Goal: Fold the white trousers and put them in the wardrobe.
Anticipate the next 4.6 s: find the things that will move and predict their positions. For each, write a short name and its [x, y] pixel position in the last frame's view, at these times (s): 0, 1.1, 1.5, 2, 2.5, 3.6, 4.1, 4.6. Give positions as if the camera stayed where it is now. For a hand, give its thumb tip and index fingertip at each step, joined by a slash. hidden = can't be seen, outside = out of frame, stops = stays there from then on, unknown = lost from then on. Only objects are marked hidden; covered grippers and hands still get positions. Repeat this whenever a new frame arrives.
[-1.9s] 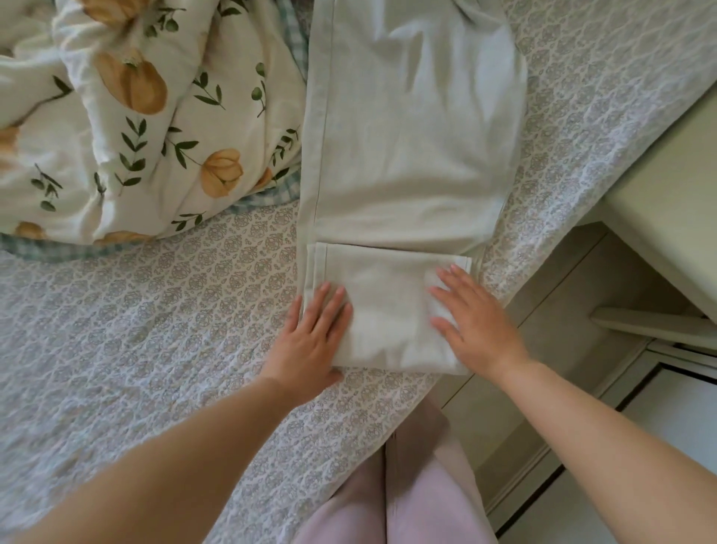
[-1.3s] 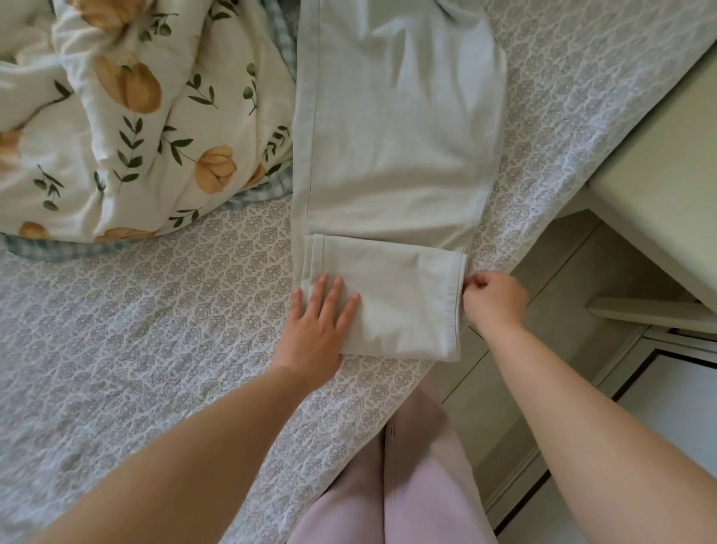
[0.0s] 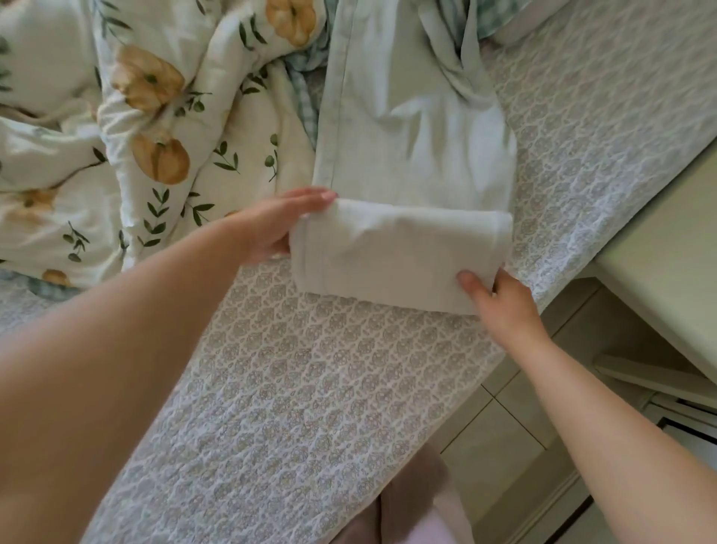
white trousers: [409, 174] outside [398, 233] [394, 245] [397, 234] [411, 178] stops
left hand: [337, 204]/[341, 204] outside [306, 338]/[292, 350] [296, 363]/[264, 344] [293, 380]/[313, 345] [323, 232]/[306, 228] [404, 257]/[399, 206] [343, 276]/[357, 227]
right hand: [457, 273]/[460, 269] outside [439, 361]/[445, 368] [432, 381]/[477, 358] [449, 368]/[445, 358] [501, 236]/[496, 243] [429, 250]/[439, 209] [449, 291]/[438, 237]

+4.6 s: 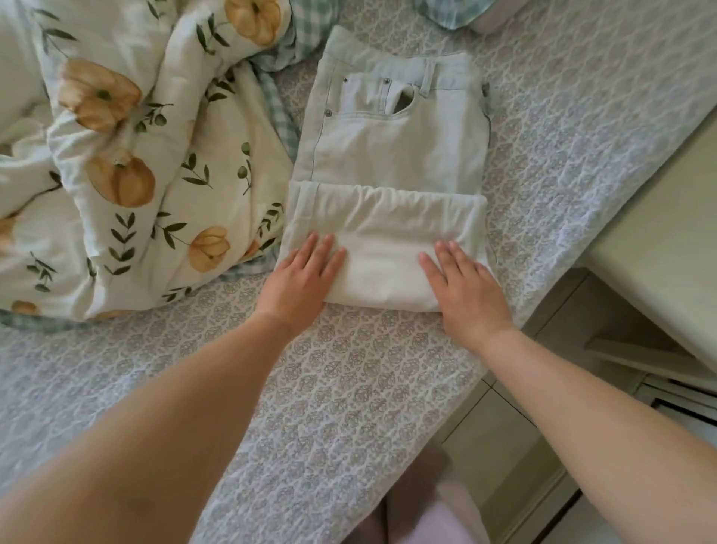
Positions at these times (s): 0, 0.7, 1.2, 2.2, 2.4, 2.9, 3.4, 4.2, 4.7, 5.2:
white trousers: [392, 185] [401, 354] [406, 324] [407, 309] [404, 307] [417, 312] [697, 381] hidden hidden hidden
left hand: [329, 290]/[340, 239] [308, 407]/[324, 389] [333, 238]/[353, 227] [345, 263]/[294, 261] [335, 251]/[304, 248] [351, 268]/[339, 284] [643, 158]/[506, 160] unknown
right hand: [439, 299]/[425, 245] [476, 431]/[464, 421] [475, 270]/[456, 259] [449, 282]/[529, 259] [452, 281]/[494, 290] [496, 293]/[501, 295] outside unknown

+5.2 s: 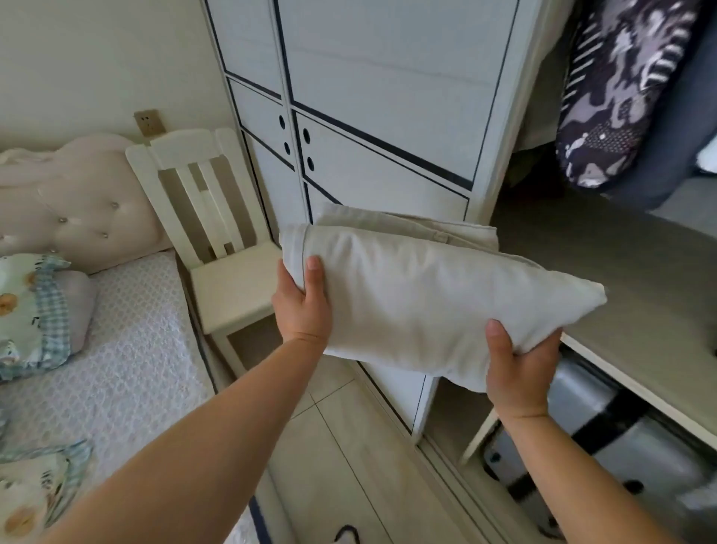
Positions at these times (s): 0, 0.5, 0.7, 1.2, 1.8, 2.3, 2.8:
white trousers: [426, 297] [622, 346] [663, 352] outside outside outside outside
left hand: [312, 255]/[306, 249] [516, 266]/[475, 256] [562, 270]/[528, 258] [671, 269]/[672, 258] outside outside outside
right hand: [491, 316]/[528, 289] outside outside outside outside outside outside

